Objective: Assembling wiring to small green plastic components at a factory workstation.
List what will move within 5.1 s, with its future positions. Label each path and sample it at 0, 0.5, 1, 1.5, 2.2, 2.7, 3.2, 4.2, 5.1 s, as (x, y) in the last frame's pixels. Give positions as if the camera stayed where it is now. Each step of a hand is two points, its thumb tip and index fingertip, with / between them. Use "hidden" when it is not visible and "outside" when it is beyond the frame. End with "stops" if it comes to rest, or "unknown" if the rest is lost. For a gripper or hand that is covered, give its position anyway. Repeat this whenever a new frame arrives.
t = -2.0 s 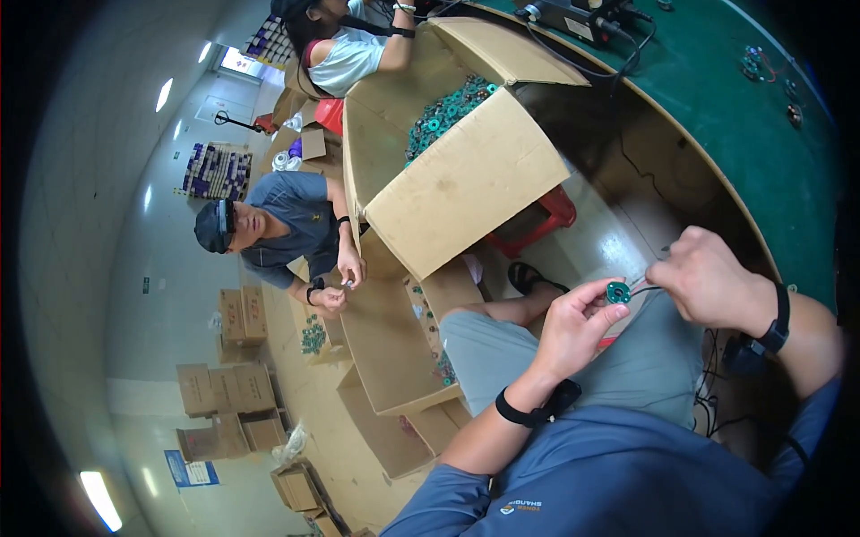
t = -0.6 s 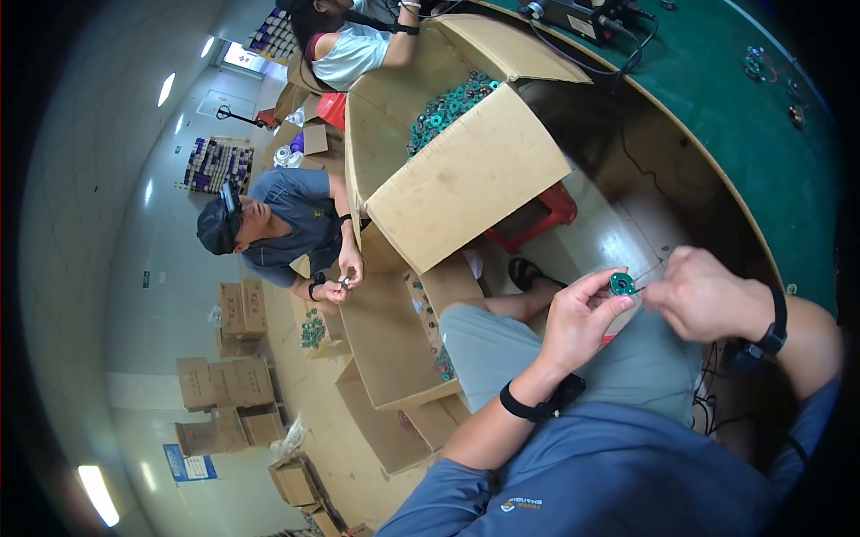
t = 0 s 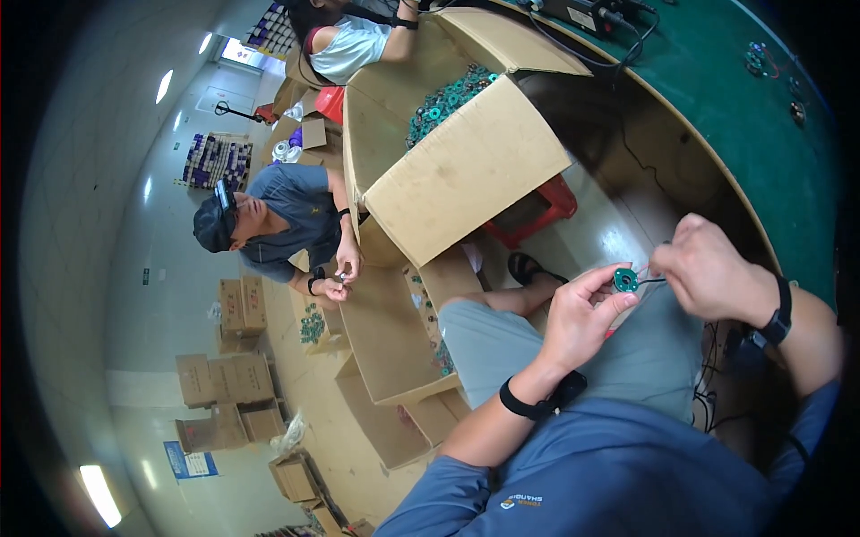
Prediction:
green ring-shaped circuit board: (625, 279) (627, 280) (624, 278) (626, 279) (626, 281) (627, 279) (624, 275) (607, 277) (607, 279)
left hand: (631, 298)/(628, 270) (633, 300)/(630, 271) (631, 296)/(626, 268) (632, 296)/(626, 268) (633, 297)/(626, 265) (633, 294)/(624, 264) (631, 293)/(624, 262) (618, 292)/(611, 257) (618, 295)/(607, 259)

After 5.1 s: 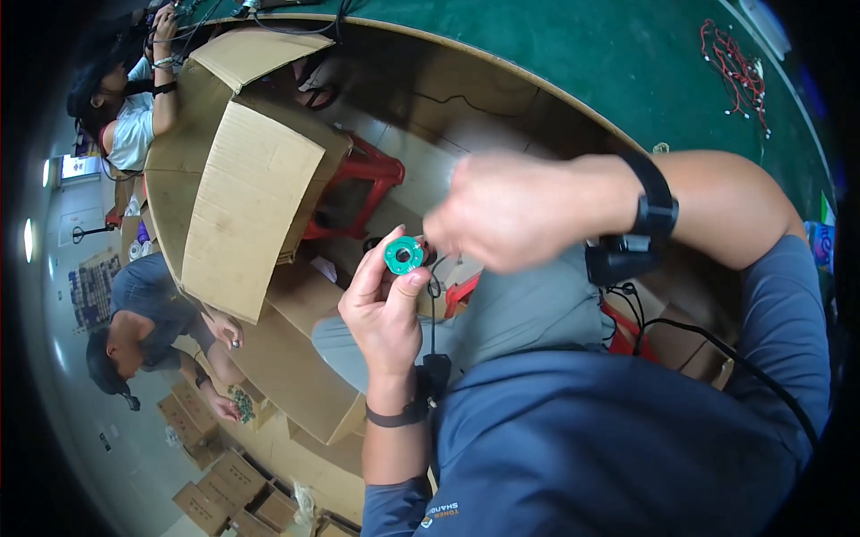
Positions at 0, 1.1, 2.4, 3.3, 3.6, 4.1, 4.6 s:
thin red wire lead: (426, 244) (424, 221) (414, 215) (425, 212) (428, 212) (428, 243) (403, 156)
left hand: (423, 267)/(395, 232) (422, 261)/(393, 225) (418, 256)/(389, 220) (428, 255)/(396, 221) (425, 252)/(396, 219) (420, 251)/(393, 219) (410, 248)/(383, 217)
right hand: (461, 238)/(465, 239) (447, 229)/(462, 229) (441, 202)/(449, 206) (447, 218)/(456, 217) (460, 219)/(461, 223) (466, 222)/(463, 226) (455, 174)/(454, 176)

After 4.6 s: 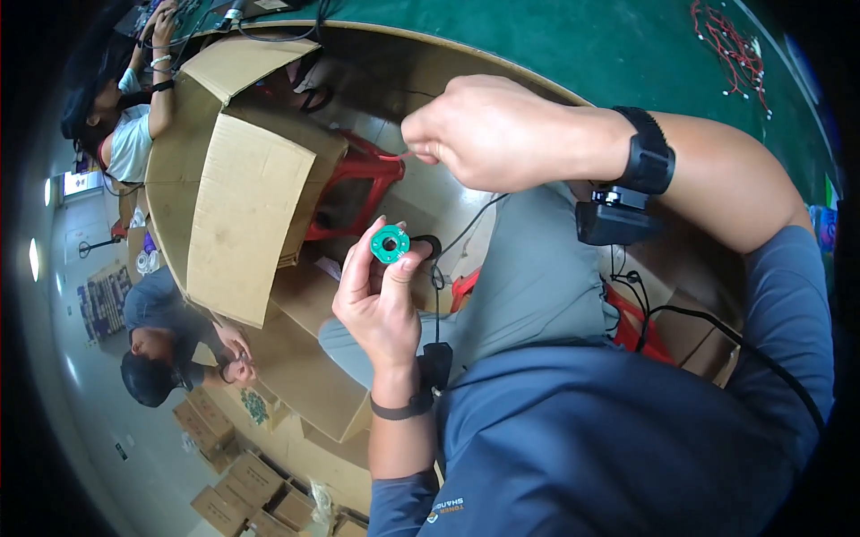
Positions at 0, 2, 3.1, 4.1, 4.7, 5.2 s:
thin red wire lead: (396, 157) (490, 139) hidden hidden hidden hidden
green ring-shaped circuit board: hidden outside outside outside outside (397, 272)
thin red wire lead: hidden outside outside outside hidden (331, 247)
right hand: (450, 173)/(449, 174) (523, 146)/(513, 150) (627, 145)/(640, 71) outside outside (425, 300)/(413, 260)

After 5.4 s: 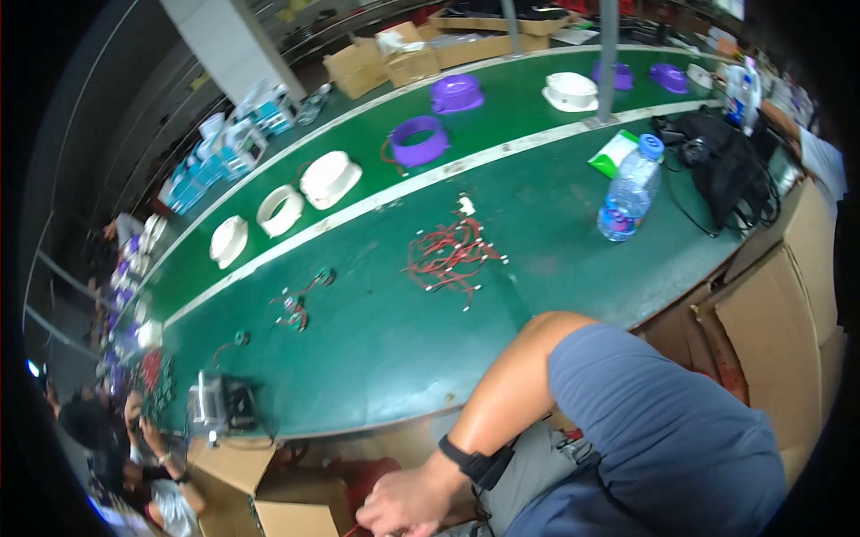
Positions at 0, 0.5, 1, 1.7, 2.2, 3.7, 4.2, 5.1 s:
thin red wire lead: (352, 532) hidden hidden (387, 507) (385, 523) (399, 513) stops
left hand: (388, 535)/(389, 523) (398, 534)/(404, 524) (411, 516)/(382, 506) (412, 519)/(390, 508) (411, 526)/(387, 518) (420, 523)/(401, 515) (427, 523)/(410, 515) (426, 524)/(408, 515)
right hand: outside/(389, 536) (404, 525)/(404, 517) (393, 516)/(398, 509) (406, 498)/(405, 493) (411, 515)/(414, 506) (428, 499)/(425, 499) (422, 505)/(417, 504) (417, 499)/(416, 497)

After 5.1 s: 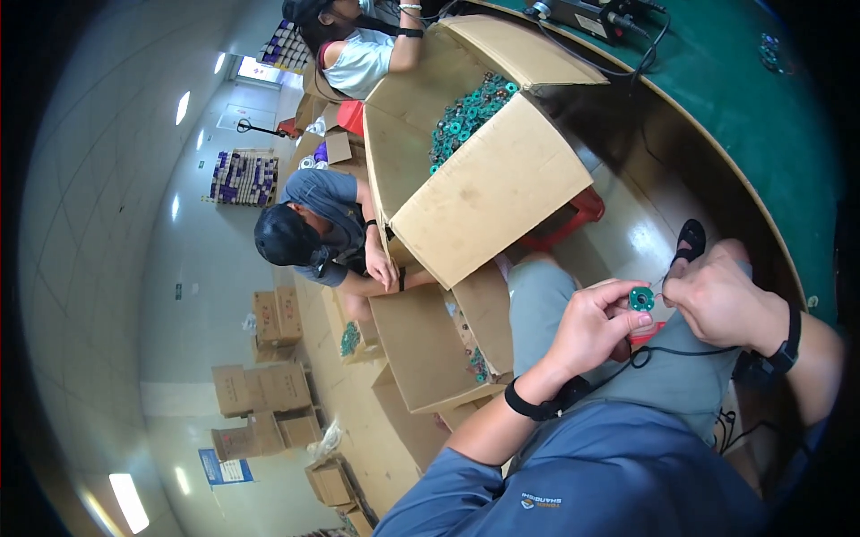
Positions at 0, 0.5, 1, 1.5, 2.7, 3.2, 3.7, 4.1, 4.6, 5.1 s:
green ring-shaped circuit board: (641, 299) (638, 302) (634, 296) (634, 295) (622, 300) (619, 298) stops
thin red wire lead: (658, 289) (658, 285) (655, 290) (656, 281) (646, 298) (643, 299) (639, 300) (646, 291) (646, 295) hidden
left hand: (644, 321)/(644, 292) (641, 320)/(643, 293) (638, 314)/(641, 289) (638, 317)/(640, 290) (629, 316)/(629, 283) (627, 314)/(623, 281) stops
right hand: (684, 300)/(685, 298) (684, 311)/(682, 305) (678, 304)/(682, 301) (678, 308)/(683, 306) (665, 304)/(670, 309) (663, 307)/(667, 310) (664, 312)/(666, 310) (660, 312)/(664, 309) (660, 301)/(667, 301) (656, 306)/(665, 305)

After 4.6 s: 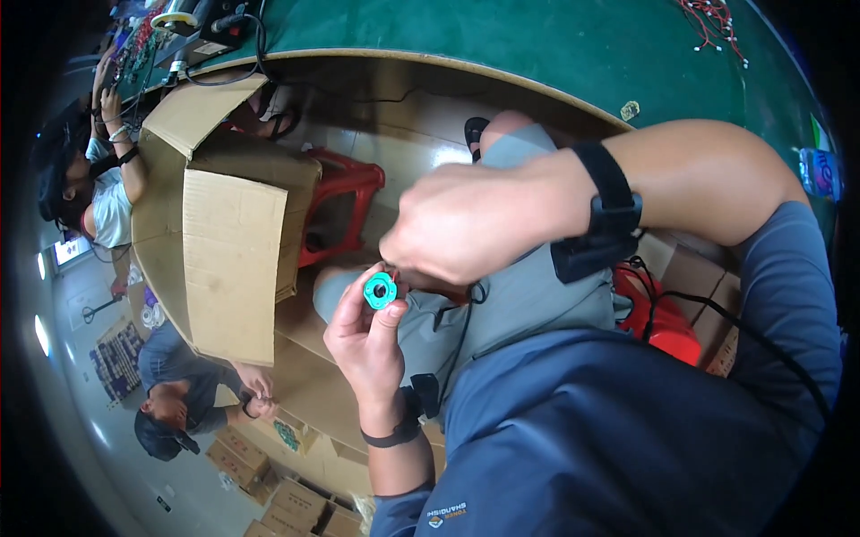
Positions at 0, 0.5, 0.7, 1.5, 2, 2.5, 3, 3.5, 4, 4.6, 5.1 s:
green ring-shaped circuit board: (380, 291) (378, 293) (379, 294) (381, 293) (385, 291) (387, 286) (391, 289) (394, 285) (288, 278) hidden hidden
thin red wire lead: (396, 274) hidden hidden hidden hidden hidden (407, 259) (423, 244) (438, 230) (426, 214) outside
left hand: (400, 301)/(372, 268) (402, 300)/(375, 269) (402, 302)/(374, 271) (405, 299)/(375, 268) (411, 295)/(380, 267) (412, 292)/(380, 264) (417, 292)/(383, 264) (419, 289)/(387, 261) (301, 273)/(277, 257) (181, 255)/(164, 257) (189, 253)/(177, 250)
right hand: (418, 267)/(429, 258) (410, 281)/(426, 268) (414, 274)/(432, 262) (415, 277)/(435, 269) (423, 269)/(439, 266) (428, 259)/(442, 257) (423, 260)/(441, 255) (445, 272)/(457, 261) (431, 226)/(447, 223) (444, 210)/(456, 212) outside

